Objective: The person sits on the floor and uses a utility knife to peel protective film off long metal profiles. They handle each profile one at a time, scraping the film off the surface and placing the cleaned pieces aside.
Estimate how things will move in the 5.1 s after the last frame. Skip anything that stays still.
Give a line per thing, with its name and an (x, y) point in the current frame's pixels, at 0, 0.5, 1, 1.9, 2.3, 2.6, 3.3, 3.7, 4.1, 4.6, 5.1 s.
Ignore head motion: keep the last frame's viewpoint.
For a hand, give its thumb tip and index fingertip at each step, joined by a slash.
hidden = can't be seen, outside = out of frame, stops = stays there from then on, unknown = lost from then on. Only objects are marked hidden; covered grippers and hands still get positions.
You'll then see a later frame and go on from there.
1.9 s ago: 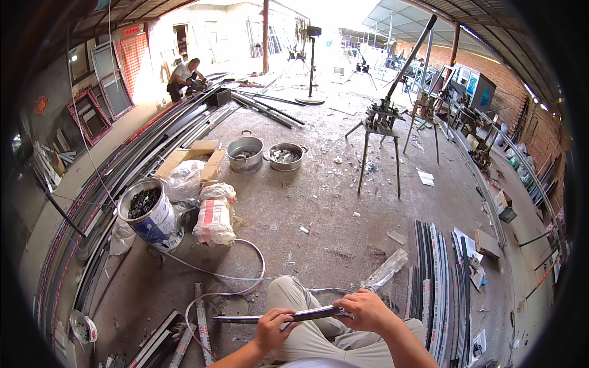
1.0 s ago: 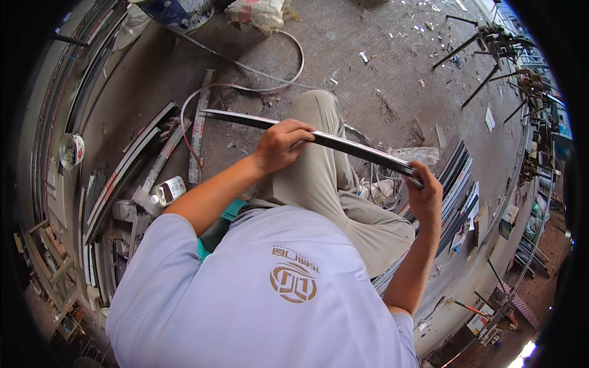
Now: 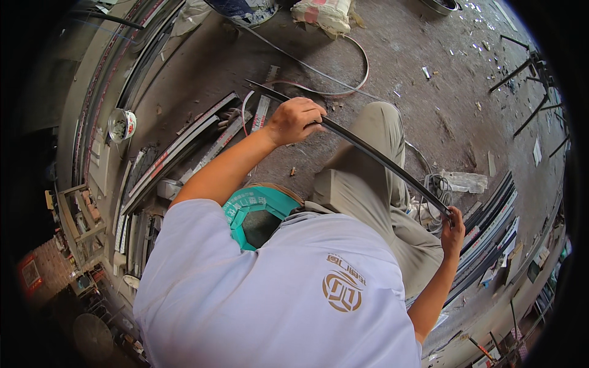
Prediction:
long dark metal profile with printed film: (354, 141) (349, 139) (352, 142) (355, 144) (365, 150) (366, 149) (395, 143) (390, 134) (391, 144) (388, 133) (384, 133)
teal-handled utility knife: hidden hidden hidden hidden hidden hidden (365, 263) (358, 257) (392, 274) (440, 296) (454, 208)
left hand: (323, 129)/(317, 121) (317, 131)/(306, 114) (338, 143)/(339, 139) (337, 143)/(345, 143) (357, 162)/(368, 142) (386, 180)/(405, 160) (384, 151)/(389, 134) (383, 147)/(385, 131) (384, 152)/(389, 137) (385, 140)/(385, 126) (389, 141)/(387, 129)
right hand: (445, 218)/(449, 208) (444, 219)/(447, 209) (442, 219)/(447, 209) (441, 217)/(448, 205) (441, 214)/(447, 203) (443, 213)/(451, 203) (369, 268)/(369, 271) (350, 259)/(349, 264) (350, 254)/(347, 256) (440, 288)/(439, 289) (445, 201)/(451, 197)

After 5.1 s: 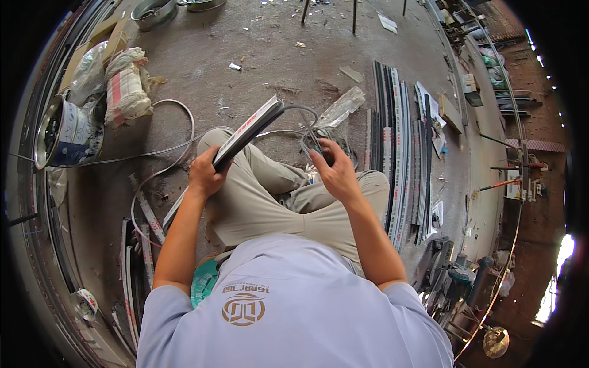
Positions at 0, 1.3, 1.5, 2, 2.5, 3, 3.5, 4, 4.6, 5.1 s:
long dark metal profile with printed film: (224, 156) (224, 149) (222, 149) (223, 148) (224, 150) (225, 149) (224, 163) (231, 171) (246, 184) (247, 191)
teal-handled utility knife: (323, 152) (319, 164) (307, 159) (299, 156) (300, 157) (302, 158) stops
long gray flexible seal strip: (318, 136) (318, 136) (318, 136) (318, 136) (318, 136) (306, 135) (337, 128) (302, 129) (272, 142) (317, 149)
left hand: (231, 158)/(223, 151) (235, 152)/(223, 148) (233, 151)/(221, 149) (233, 150)/(221, 147) (233, 150)/(222, 147) (237, 149)/(225, 143) (239, 165)/(234, 151) (248, 179)/(248, 158) (262, 196)/(264, 180) (266, 205)/(267, 189)
right hand: (310, 156)/(316, 144) (312, 166)/(319, 162) (304, 169)/(311, 161) (299, 167)/(303, 161) (292, 151)/(292, 147) (305, 143)/(301, 138) (348, 133)/(345, 125) (309, 141)/(304, 130) (285, 173)/(271, 161) (342, 133)/(334, 123)

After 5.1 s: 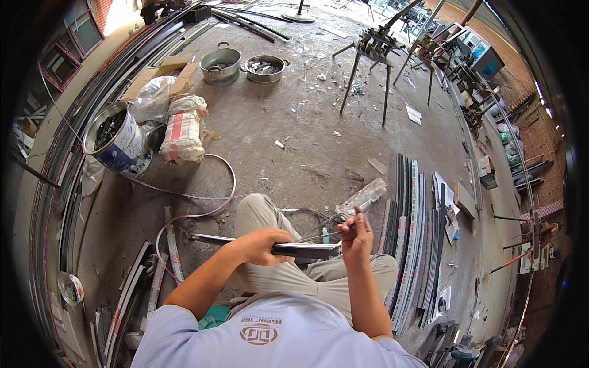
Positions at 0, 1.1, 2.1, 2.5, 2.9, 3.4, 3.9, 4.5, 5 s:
long dark metal profile with printed film: (276, 248) (272, 247) (273, 245) (272, 245) (272, 246) (271, 246) (270, 248) (253, 246) (252, 244)
long gray flexible seal strip: (339, 228) (347, 240) (342, 245) (341, 244) (340, 245) (340, 244) (337, 244) (338, 244) (344, 251)
left hand: (290, 263)/(292, 251) (284, 264)/(286, 248) (285, 263)/(278, 251) stops
right hand: (361, 216)/(356, 207) (348, 245)/(348, 240) (337, 254)/(336, 247) (336, 254)/(336, 247) (336, 254)/(336, 248) (337, 254)/(335, 248) (332, 256)/(334, 251) stops

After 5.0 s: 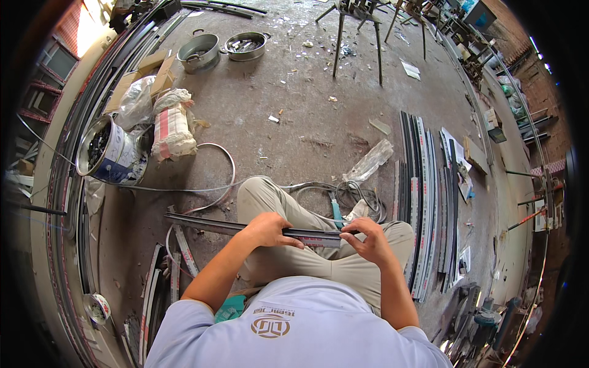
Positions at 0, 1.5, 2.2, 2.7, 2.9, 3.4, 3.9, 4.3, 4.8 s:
long dark metal profile with printed film: (258, 231) (251, 231) (276, 228) (268, 219) (264, 222) (257, 226) stops
teal-handled utility knife: (336, 210) (336, 210) (336, 210) (335, 209) (334, 204) (380, 207) (373, 223) (342, 224) (349, 222)
long gray flexible seal strip: (350, 233) (356, 235) (354, 204) (341, 194) stops
left hand: (301, 248)/(287, 233) (304, 250)/(289, 235) (296, 242)/(284, 230) (288, 228)/(274, 221) (289, 230)/(274, 221) (293, 228)/(276, 217) (300, 230)/(275, 225) stops
right hand: (344, 236)/(347, 231) (363, 238)/(363, 231) (360, 222)/(363, 214) (340, 218)/(340, 209) (328, 218)/(329, 203) (383, 216)/(385, 214) (386, 233)/(385, 216) (355, 234)/(355, 219) (366, 231)/(364, 215)

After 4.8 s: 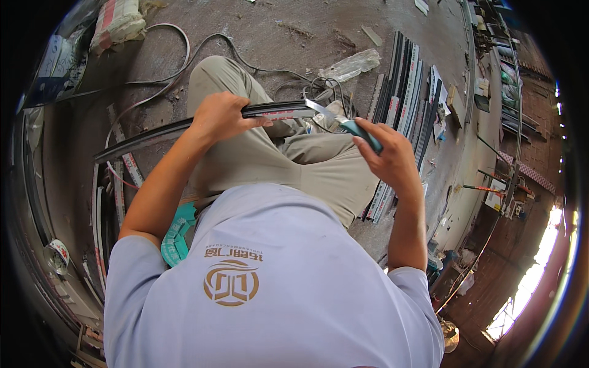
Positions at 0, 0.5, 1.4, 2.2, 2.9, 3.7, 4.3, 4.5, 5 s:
long dark metal profile with printed film: (212, 121) (205, 119) (195, 124) (193, 126) (192, 127) (190, 128) (190, 129) (192, 128) (213, 125)
teal-handled utility knife: (350, 126) (310, 123) (343, 135) (310, 133) (317, 138) (306, 136) (300, 140) (298, 135) (340, 156)
left hand: (268, 127)/(238, 118) (270, 128)/(239, 117) (273, 130)/(244, 119) (274, 133)/(248, 123) (276, 134)/(251, 122) (276, 131)/(250, 120) (274, 132)/(250, 121) (265, 131)/(245, 120) (271, 125)/(237, 117)
right hand: (354, 141)/(356, 120) (320, 136)/(321, 117) (355, 142)/(355, 123) (333, 143)/(332, 124) (335, 143)/(335, 123) (323, 142)/(323, 123) (314, 144)/(315, 124) (310, 147)/(312, 124) (332, 162)/(327, 162)

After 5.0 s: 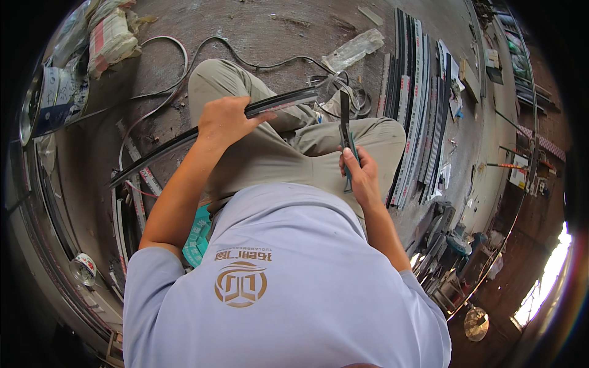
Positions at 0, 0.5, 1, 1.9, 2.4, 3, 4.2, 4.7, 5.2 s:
long dark metal profile with printed film: (216, 126) (220, 124) (220, 122) (205, 123) (199, 102) (414, 106) (389, 121) (389, 121) (394, 126)
teal-handled utility knife: (349, 143) (328, 125) (325, 125) (281, 127) (283, 114) (422, 159) (385, 173) (382, 174) (390, 179)
left hand: (275, 119)/(241, 115) (272, 119)/(239, 115) (272, 118)/(240, 114) (266, 128)/(255, 117) (259, 123)/(256, 102) (214, 103)/(207, 76) (206, 100)/(197, 78) (207, 99)/(197, 78) (217, 101)/(206, 80)
right hand: (344, 150)/(340, 150) (326, 129)/(318, 126) (324, 134)/(314, 126) (293, 136)/(300, 126) (297, 121)/(301, 117) (418, 162)/(426, 161) (381, 172)/(386, 175) (378, 175)/(386, 177) (387, 177)/(394, 180)

